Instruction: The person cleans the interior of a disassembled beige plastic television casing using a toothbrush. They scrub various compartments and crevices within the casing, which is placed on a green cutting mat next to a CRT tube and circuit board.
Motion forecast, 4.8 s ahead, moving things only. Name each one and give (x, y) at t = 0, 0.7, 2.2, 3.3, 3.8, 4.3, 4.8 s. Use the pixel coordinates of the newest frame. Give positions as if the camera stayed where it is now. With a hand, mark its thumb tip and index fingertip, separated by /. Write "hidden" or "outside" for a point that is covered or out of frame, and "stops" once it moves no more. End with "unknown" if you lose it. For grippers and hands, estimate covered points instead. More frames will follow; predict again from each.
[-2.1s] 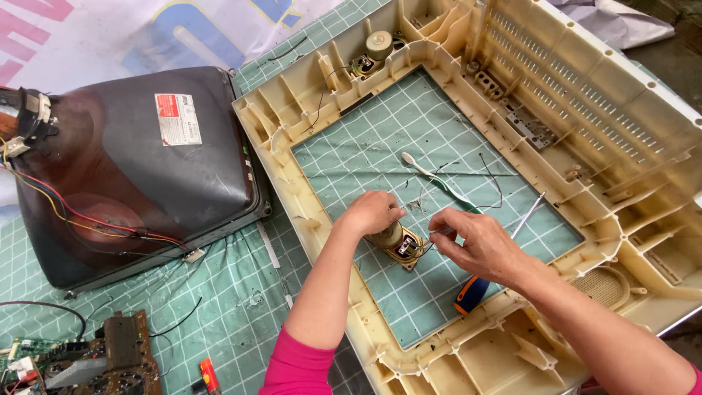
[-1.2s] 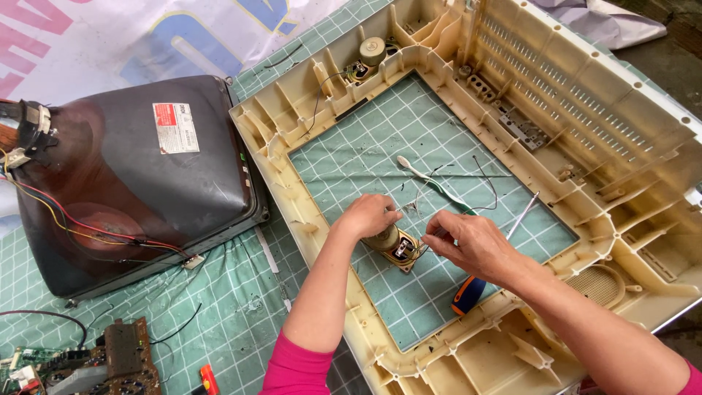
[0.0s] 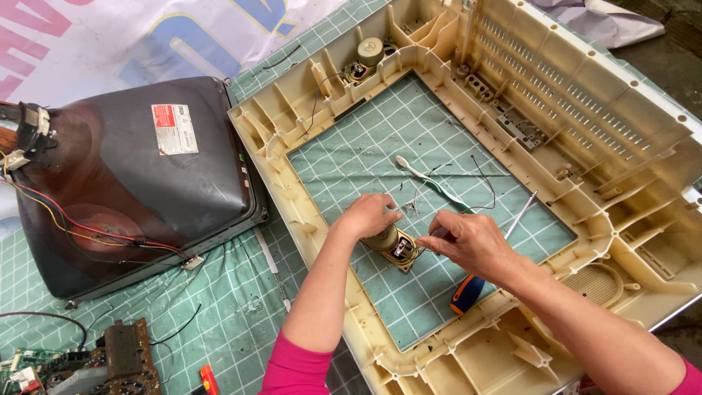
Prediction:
right hand: (423, 241)/(436, 234) (437, 228)/(436, 223) (434, 228)/(438, 229) (431, 234)/(434, 233) (427, 239)/(429, 240) (424, 240)/(429, 237) (421, 240)/(434, 238)

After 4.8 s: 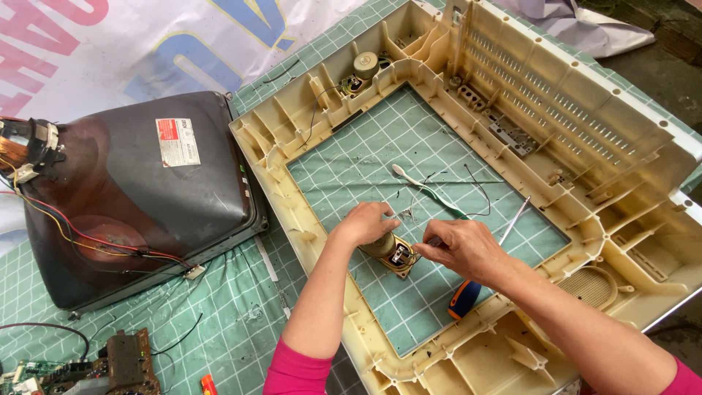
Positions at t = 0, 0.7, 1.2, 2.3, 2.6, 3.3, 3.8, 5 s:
right hand: (417, 245)/(430, 243) (417, 246)/(429, 245) (420, 250)/(422, 245) (429, 235)/(432, 234) stops

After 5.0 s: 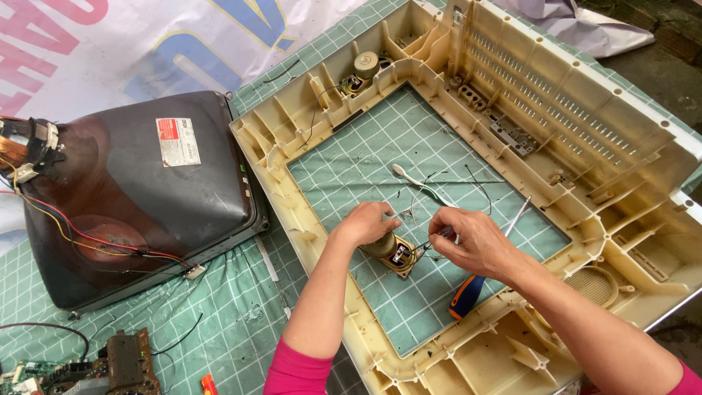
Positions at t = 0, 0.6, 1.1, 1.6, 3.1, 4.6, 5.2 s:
oval speaker with metal frame: (391, 251) (391, 251) (392, 251) (382, 266) (382, 266) (403, 225) (376, 174)
left hand: (396, 223)/(391, 216) (396, 223)/(392, 216) (395, 222)/(392, 214) (406, 196)/(398, 187) (225, 372)/(221, 360) (405, 232)/(392, 219) (352, 164)/(389, 160)
right hand: (430, 237)/(435, 236) (431, 238)/(435, 239) (429, 239)/(433, 236) (435, 230)/(428, 219) (495, 331)/(492, 315) (515, 348)/(519, 347) (492, 299)/(495, 295)

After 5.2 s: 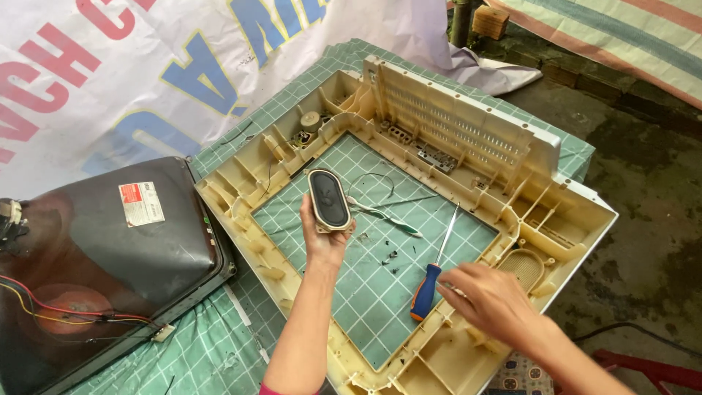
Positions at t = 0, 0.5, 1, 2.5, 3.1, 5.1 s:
oval speaker with metal frame: (328, 201) (312, 199) (318, 201) (332, 204) (337, 206) (428, 274)
blue and orange screwdriver: (429, 285) (426, 291) (387, 239) (374, 235) stops
left hand: (306, 195)/(338, 188) (288, 196)/(314, 197) (293, 193)/(320, 196) (308, 193)/(333, 202) (314, 195)/(337, 203) outside
right hand: (442, 289)/(445, 286) (445, 270)/(428, 265) (404, 225)/(398, 227) (473, 216)/(474, 223) (470, 215)/(470, 222) unknown

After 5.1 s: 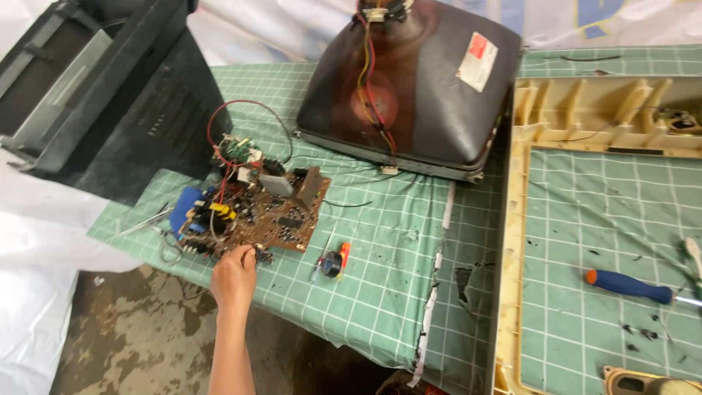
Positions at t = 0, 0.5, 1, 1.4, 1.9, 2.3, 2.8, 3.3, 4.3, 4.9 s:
green and white toothbrush: (695, 261) (695, 261) (695, 261) (695, 261) (695, 261) outside outside outside outside outside
left hand: (251, 253)/(250, 251) (297, 277)/(294, 276) (426, 313)/(422, 294) (558, 333)/(561, 316) (681, 305)/(660, 298) outside/(683, 277) outside outside outside outside

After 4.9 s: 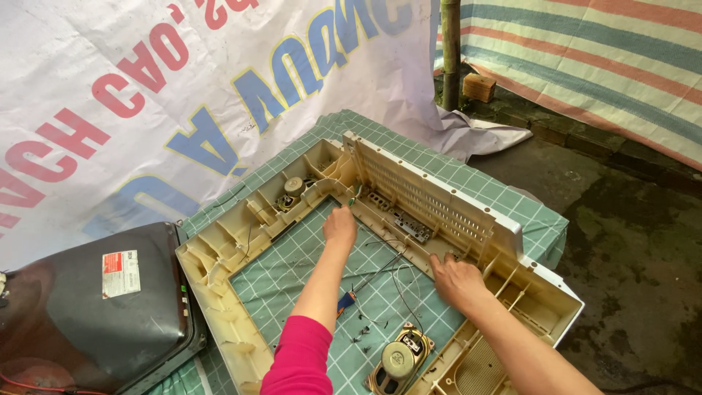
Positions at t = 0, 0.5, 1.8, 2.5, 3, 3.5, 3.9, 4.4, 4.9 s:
green and white toothbrush: (352, 202) (348, 198) (350, 210) (359, 202) (360, 205) (364, 210) (358, 204) (353, 202) (347, 194)
left hand: (343, 219)/(345, 215) (349, 210)/(348, 211) (345, 217)/(341, 218) (356, 216)/(352, 216) (355, 220)/(351, 219) (361, 224)/(357, 223) (357, 213)/(356, 213) (352, 209)/(348, 214) (341, 209)/(342, 206)

